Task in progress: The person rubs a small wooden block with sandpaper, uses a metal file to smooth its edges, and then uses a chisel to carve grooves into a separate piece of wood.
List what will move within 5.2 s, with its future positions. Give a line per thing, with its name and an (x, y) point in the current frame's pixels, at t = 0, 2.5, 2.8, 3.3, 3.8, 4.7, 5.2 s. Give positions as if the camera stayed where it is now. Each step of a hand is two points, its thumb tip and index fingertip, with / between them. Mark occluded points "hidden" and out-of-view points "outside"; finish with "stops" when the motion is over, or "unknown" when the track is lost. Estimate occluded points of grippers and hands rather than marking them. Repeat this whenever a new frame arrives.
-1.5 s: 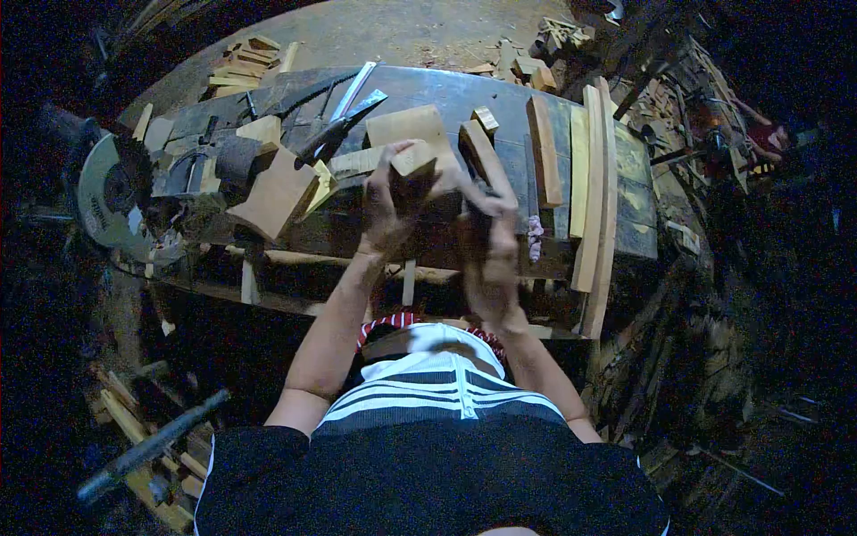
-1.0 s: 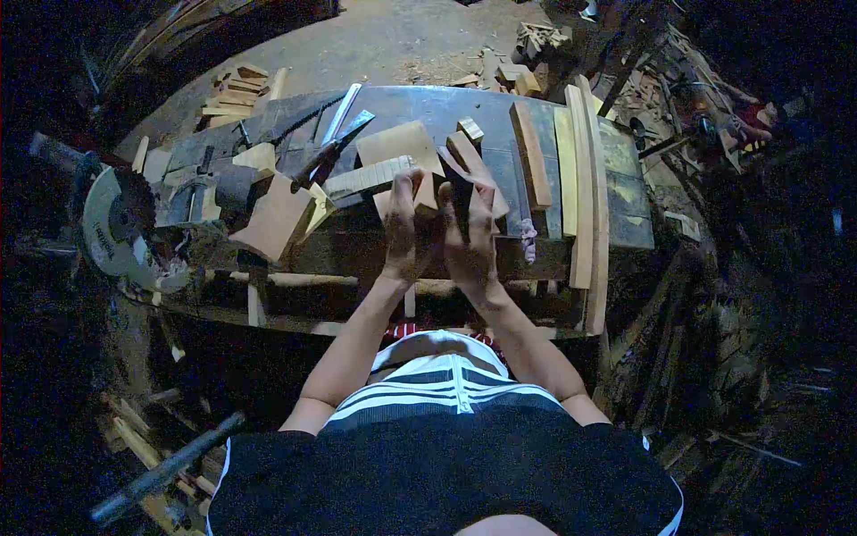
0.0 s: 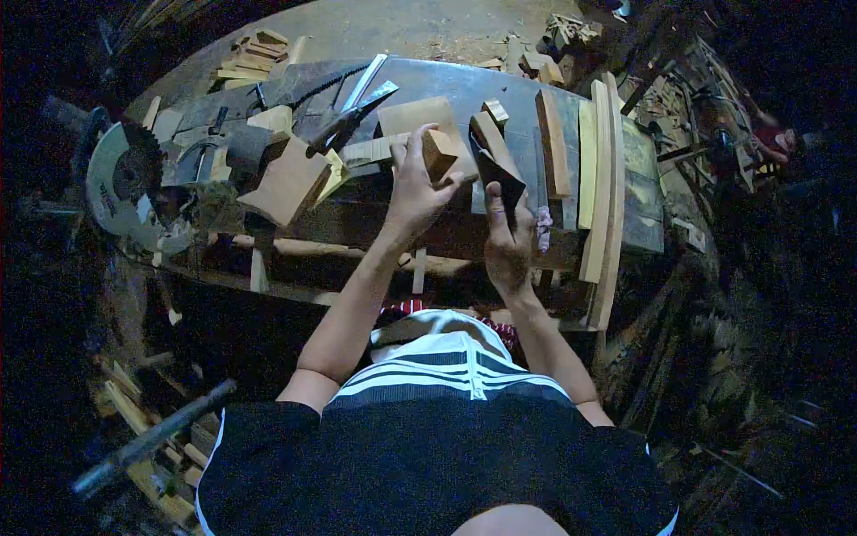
small wooden block: (438, 154) (455, 170) (419, 152) (438, 154) (437, 144) (417, 124) (459, 146)
dark sandpaper piece: (501, 180) (474, 130) (468, 170) (477, 149) (473, 149) (465, 133) (489, 111)
left hand: (455, 174)/(432, 128) (472, 188)/(454, 161) (441, 162)/(419, 139) (445, 175)/(434, 125) (447, 162)/(425, 120) (447, 124)/(427, 119) (478, 148)/(464, 142)
right hand: (493, 189)/(489, 184) (470, 155)/(473, 120) (461, 190)/(467, 162) (462, 164)/(461, 152) (459, 157)/(478, 144) (466, 140)/(451, 146) (485, 121)/(466, 134)

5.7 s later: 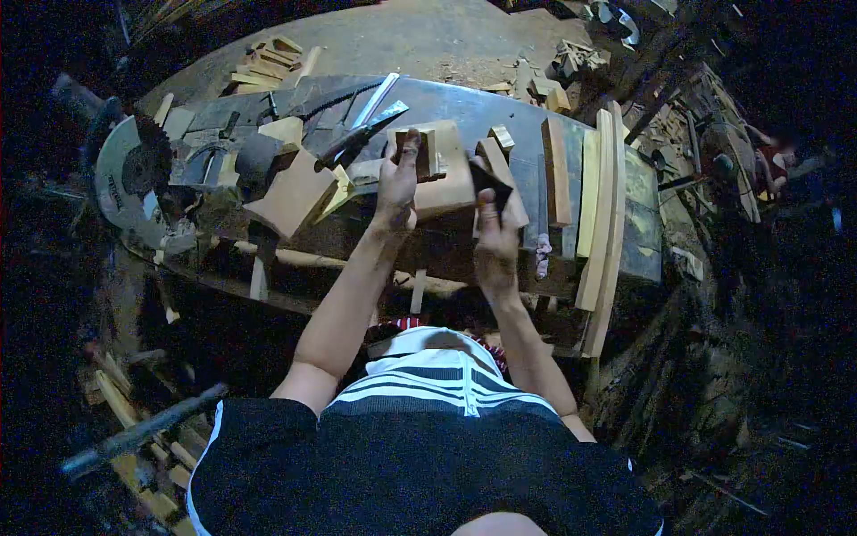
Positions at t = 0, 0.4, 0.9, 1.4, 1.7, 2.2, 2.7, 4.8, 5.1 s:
small wooden block: (420, 153) (453, 171) (422, 163) (426, 156) (413, 161) (443, 172) (426, 157) (434, 186) (420, 185)
dark sandpaper piece: (490, 185) (496, 175) (462, 191) (475, 156) (464, 165) (479, 158) (456, 173) (461, 175) (450, 176)
left hand: (410, 131)/(415, 134) (457, 168)/(439, 148) (417, 148)/(416, 151) (416, 142)/(419, 145) (415, 144)/(415, 138) (417, 149)/(433, 145) (428, 151)/(437, 154) (427, 160)/(436, 162) (422, 157)/(441, 157)
right hand: (484, 199)/(475, 207) (492, 188)/(477, 189) (436, 219)/(447, 178) (449, 195)/(448, 148) (437, 207)/(430, 162) (474, 169)/(466, 171) (438, 189)/(447, 147) (446, 203)/(451, 153) (438, 203)/(441, 161)

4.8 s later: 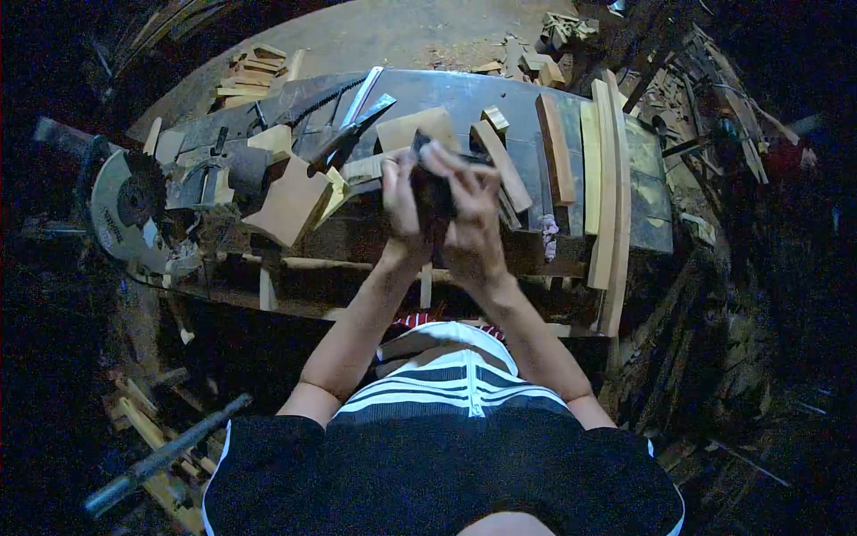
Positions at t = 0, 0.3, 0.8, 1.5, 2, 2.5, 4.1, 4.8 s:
dark sandpaper piece: (449, 167) (437, 170) (465, 156) (447, 160) (433, 182) (435, 161) (437, 142) (534, 185)
left hand: (413, 155)/(423, 155) (407, 153)/(428, 150) (433, 162)/(440, 158) (403, 161)/(429, 160) (394, 163)/(416, 160) (396, 160)/(426, 162) (399, 156)/(428, 161) (411, 161)/(438, 158)
right hand: (437, 198)/(435, 146) (428, 200)/(425, 155) (463, 168)/(464, 169) (442, 191)/(426, 157) (438, 215)/(420, 174) (438, 195)/(422, 157) (436, 153)/(433, 162) (523, 181)/(520, 192)

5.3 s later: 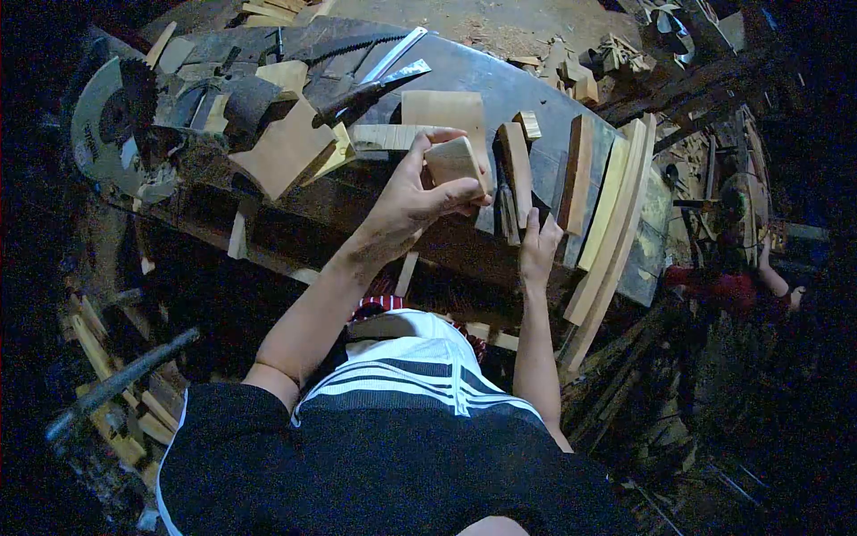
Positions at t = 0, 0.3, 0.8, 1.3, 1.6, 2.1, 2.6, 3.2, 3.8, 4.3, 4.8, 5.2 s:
small wooden block: (455, 167) (444, 176) (436, 164) (403, 153) (344, 120) (306, 132) (340, 96) (355, 101) (430, 204) (456, 179) (458, 174) (458, 171)
wide chisel with dark handle: (371, 90) (371, 90) (371, 90) (371, 90) (371, 90) (371, 90) (368, 87) (384, 96) (516, 209) (504, 231) (476, 210) (471, 201)
left hand: (470, 167)/(464, 144) (439, 139)/(452, 144) (423, 147)/(461, 146) (393, 129)/(404, 128) (345, 118)/(343, 109) (285, 124)/(306, 123) (347, 105)/(339, 91) (357, 116)/(359, 86) (445, 224)/(439, 192) (455, 201)/(449, 155) (447, 190)/(453, 153) (445, 189)/(440, 141)
right hand: (535, 211)/(534, 218) (534, 212)/(537, 215) (548, 213)/(560, 197) (542, 217)/(552, 203) (541, 217)/(552, 203) (543, 211)/(554, 195) (540, 211)/(553, 193) (527, 220)/(539, 205) (525, 197)/(508, 189) (499, 235)/(525, 217) (482, 219)/(473, 184) (477, 214)/(466, 178)

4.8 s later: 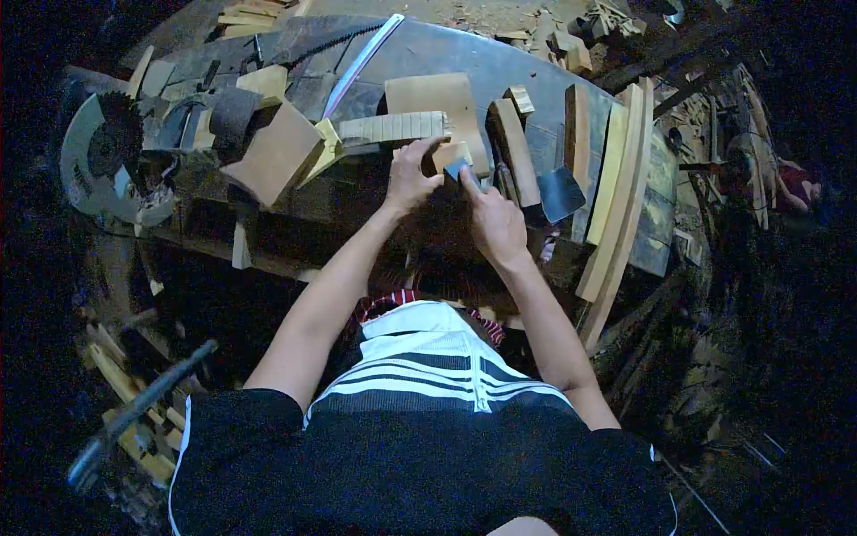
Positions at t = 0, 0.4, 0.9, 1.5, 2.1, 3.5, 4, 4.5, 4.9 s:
wide chisel with dark handle: (474, 193) (465, 186) (461, 178) (466, 170) (474, 179) (479, 180) (469, 189) (470, 188) (471, 175)
left hand: (441, 176)/(442, 138) (439, 175)/(427, 127) (439, 170)/(430, 130) (446, 170)/(443, 142) (446, 172)/(440, 143) (452, 184)/(437, 152) (443, 181)/(438, 150) stops

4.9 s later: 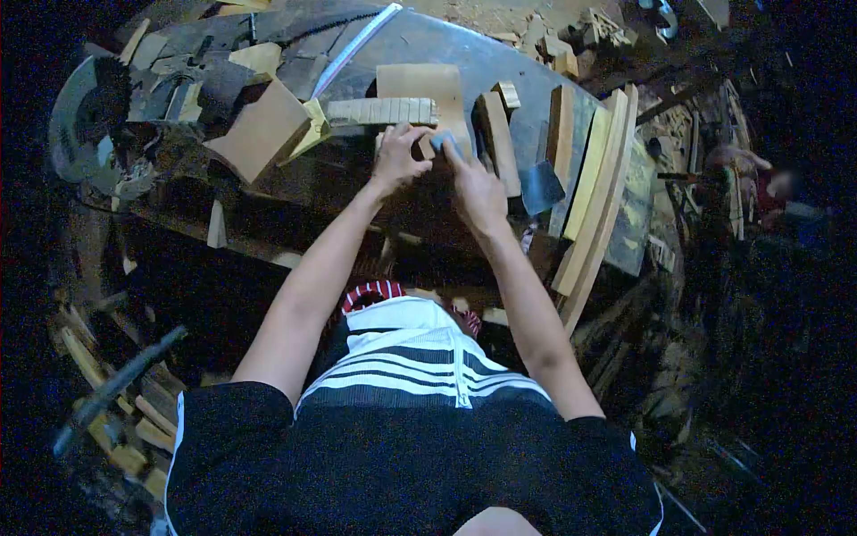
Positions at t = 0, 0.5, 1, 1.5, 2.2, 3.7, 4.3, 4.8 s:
wide chisel with dark handle: (457, 161) (459, 160) (459, 176) (445, 162) (450, 163) (519, 165) (533, 157) (533, 157)
left hand: (427, 162)/(429, 132) (427, 164)/(429, 132) (429, 165)/(430, 133) (425, 161)/(429, 132) (426, 163)/(428, 132) (433, 164)/(431, 132) (439, 144)/(432, 129) (429, 166)/(433, 130)
right hand: (467, 180)/(449, 145) (463, 174)/(450, 140) (469, 191)/(451, 155) (457, 180)/(438, 143) (460, 182)/(443, 146) (512, 148)/(529, 138) (539, 197)/(533, 171) (555, 201)/(544, 182)

